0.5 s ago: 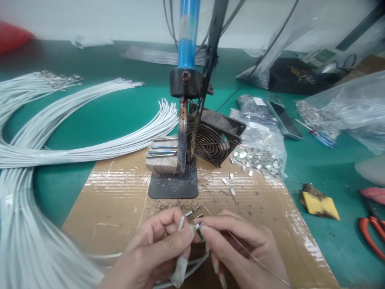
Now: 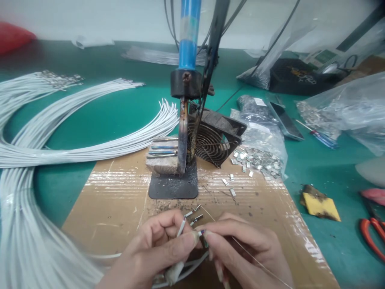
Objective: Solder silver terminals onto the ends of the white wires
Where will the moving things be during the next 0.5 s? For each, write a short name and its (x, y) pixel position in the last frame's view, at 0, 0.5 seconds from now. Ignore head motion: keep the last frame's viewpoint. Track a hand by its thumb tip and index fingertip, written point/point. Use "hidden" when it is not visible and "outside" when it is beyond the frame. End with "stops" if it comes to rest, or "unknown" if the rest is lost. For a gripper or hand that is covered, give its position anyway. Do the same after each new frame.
left hand: (209, 226)/(187, 247) (215, 236)/(189, 250)

